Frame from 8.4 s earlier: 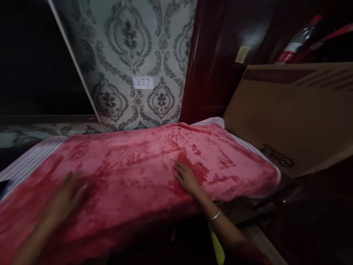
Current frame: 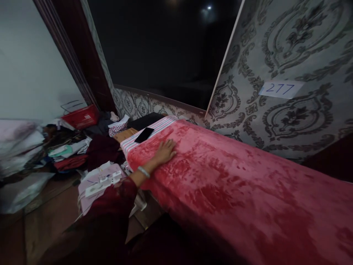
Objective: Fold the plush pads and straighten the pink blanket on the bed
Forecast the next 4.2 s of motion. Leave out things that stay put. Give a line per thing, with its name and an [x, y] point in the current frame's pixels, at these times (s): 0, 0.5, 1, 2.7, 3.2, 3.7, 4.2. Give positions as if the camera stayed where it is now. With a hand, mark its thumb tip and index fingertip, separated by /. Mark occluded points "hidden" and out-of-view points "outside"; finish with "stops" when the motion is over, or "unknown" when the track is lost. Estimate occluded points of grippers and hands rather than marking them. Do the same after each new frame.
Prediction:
pink plush blanket: [254, 195] [256, 193] [251, 201] [218, 165] [229, 162] [232, 162] [233, 162]
left hand: [175, 153]/[175, 144] [156, 153]/[153, 146] [183, 156]/[185, 148] [231, 164]/[232, 156] [265, 185]/[266, 175] [264, 186]/[263, 173] [261, 187]/[260, 175]

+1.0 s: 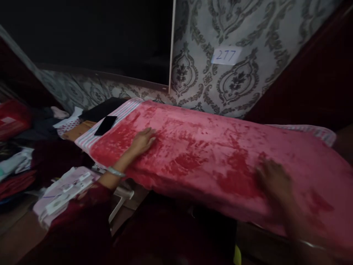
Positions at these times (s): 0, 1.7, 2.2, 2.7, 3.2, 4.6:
pink plush blanket: [212, 158] [186, 138] [194, 133] [197, 132] [198, 132] [207, 141]
left hand: [153, 138]/[154, 130] [196, 134]/[196, 127] [221, 143]/[222, 136] [221, 144]/[219, 135] [219, 145]/[218, 137] [217, 149]/[221, 139]

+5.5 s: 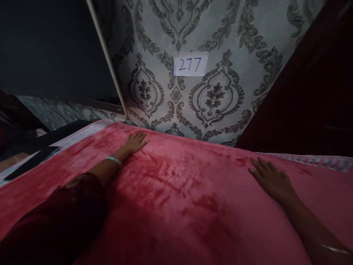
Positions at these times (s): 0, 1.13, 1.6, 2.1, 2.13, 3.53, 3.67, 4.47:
pink plush blanket: [185, 195] [182, 189] [185, 186] [181, 195] [180, 195] [178, 197] [175, 205] [162, 235]
left hand: [149, 141]/[150, 135] [114, 140]/[115, 136] [140, 135]/[140, 131] unknown

